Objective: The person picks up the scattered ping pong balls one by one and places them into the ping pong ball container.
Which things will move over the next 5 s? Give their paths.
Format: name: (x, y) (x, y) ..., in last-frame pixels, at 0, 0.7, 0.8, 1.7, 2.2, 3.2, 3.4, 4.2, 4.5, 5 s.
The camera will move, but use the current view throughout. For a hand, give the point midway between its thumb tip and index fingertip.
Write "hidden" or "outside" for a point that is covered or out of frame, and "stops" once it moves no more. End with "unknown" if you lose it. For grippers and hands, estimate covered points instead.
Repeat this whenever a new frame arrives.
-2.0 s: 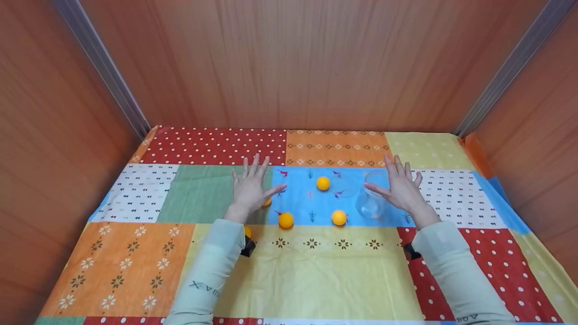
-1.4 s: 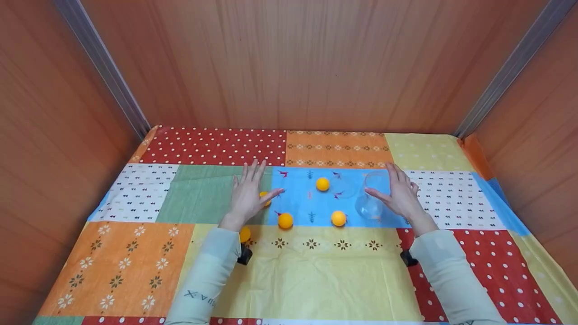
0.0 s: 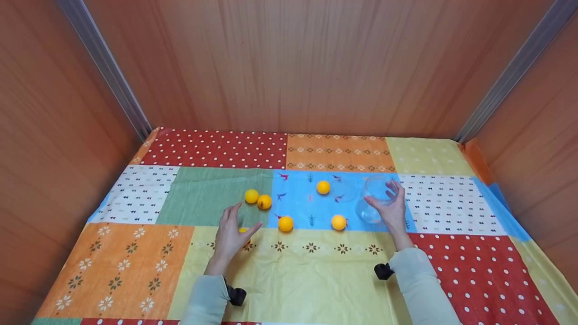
yellow-orange ping pong ball: (242, 234) (242, 234) (242, 234) (246, 230) (263, 218) (305, 203) (315, 200) (354, 191) (364, 184) (379, 179)
left hand: (247, 213) (243, 225) (244, 227) (249, 228) (266, 215) (310, 199) (320, 197) (359, 189) (369, 182) (383, 177)

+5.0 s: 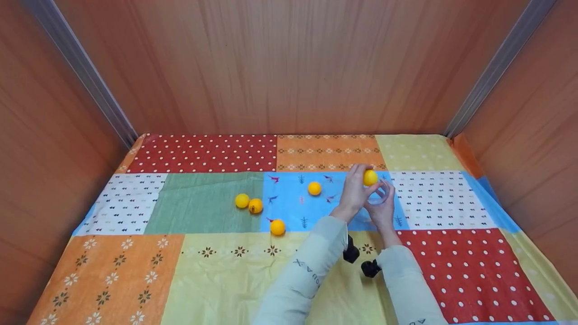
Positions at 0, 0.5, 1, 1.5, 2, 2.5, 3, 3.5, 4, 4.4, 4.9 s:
yellow-orange ping pong ball: (369, 178) (370, 189) (370, 200) stops
orange ping pong ball: (332, 224) (332, 224) (332, 224) (332, 224) (332, 224) (332, 224) (331, 223) (334, 217) (341, 207) (351, 197) (364, 186)
left hand: (374, 176) (369, 172) (357, 179) (342, 194) (337, 210) (334, 219) (332, 220) (335, 216) (342, 206) (353, 196) (366, 186)

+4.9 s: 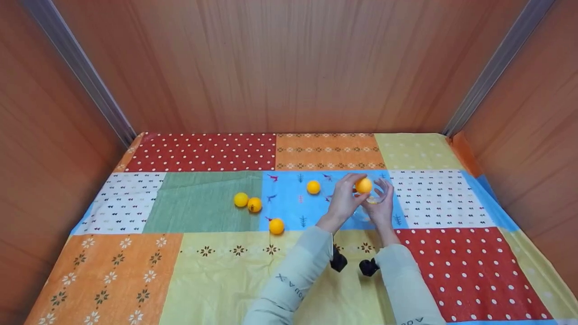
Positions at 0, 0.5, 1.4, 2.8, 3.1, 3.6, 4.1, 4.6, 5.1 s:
orange ping pong ball: (363, 185) (373, 186) (356, 205) stops
orange ping pong ball: (276, 227) (276, 227) (276, 227) (276, 227) (276, 227) (276, 225) (276, 225) (279, 221) (287, 207)
left hand: (365, 184) (372, 180) (347, 187) (282, 210) (277, 217) (276, 224) (276, 226) (278, 220) (286, 207)

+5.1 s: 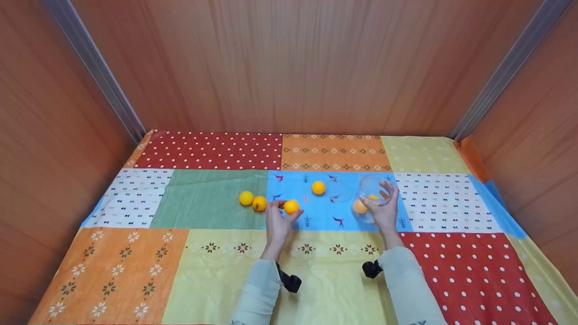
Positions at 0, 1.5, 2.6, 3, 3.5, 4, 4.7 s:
orange ping pong ball: (291, 207) (356, 182) (368, 195) stops
left hand: (291, 206) (355, 182) (369, 179) (356, 174) (336, 179) (322, 187) (322, 191)

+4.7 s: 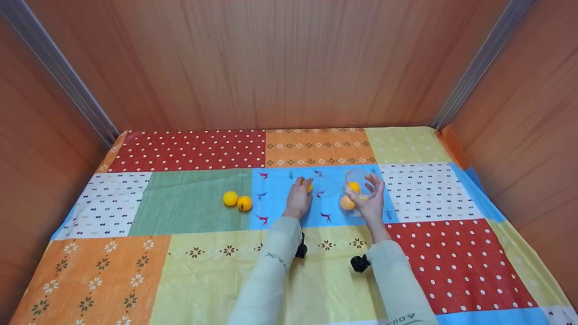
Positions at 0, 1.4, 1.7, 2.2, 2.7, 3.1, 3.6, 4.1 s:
orange ping pong ball: (308, 187) (329, 186) (341, 184) (357, 180) hidden hidden hidden hidden
left hand: (308, 187) (331, 185) (343, 183) (360, 178) (362, 177) (349, 179) (322, 185) (292, 187)

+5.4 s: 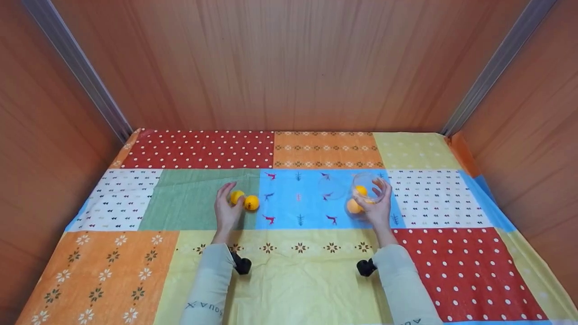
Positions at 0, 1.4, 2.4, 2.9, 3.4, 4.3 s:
yellow-orange ping pong ball: (238, 198) (235, 195) (268, 186) (299, 187) (327, 185) (362, 181)
left hand: (235, 189) (234, 194) (267, 185) (298, 186) (327, 183) (362, 178)

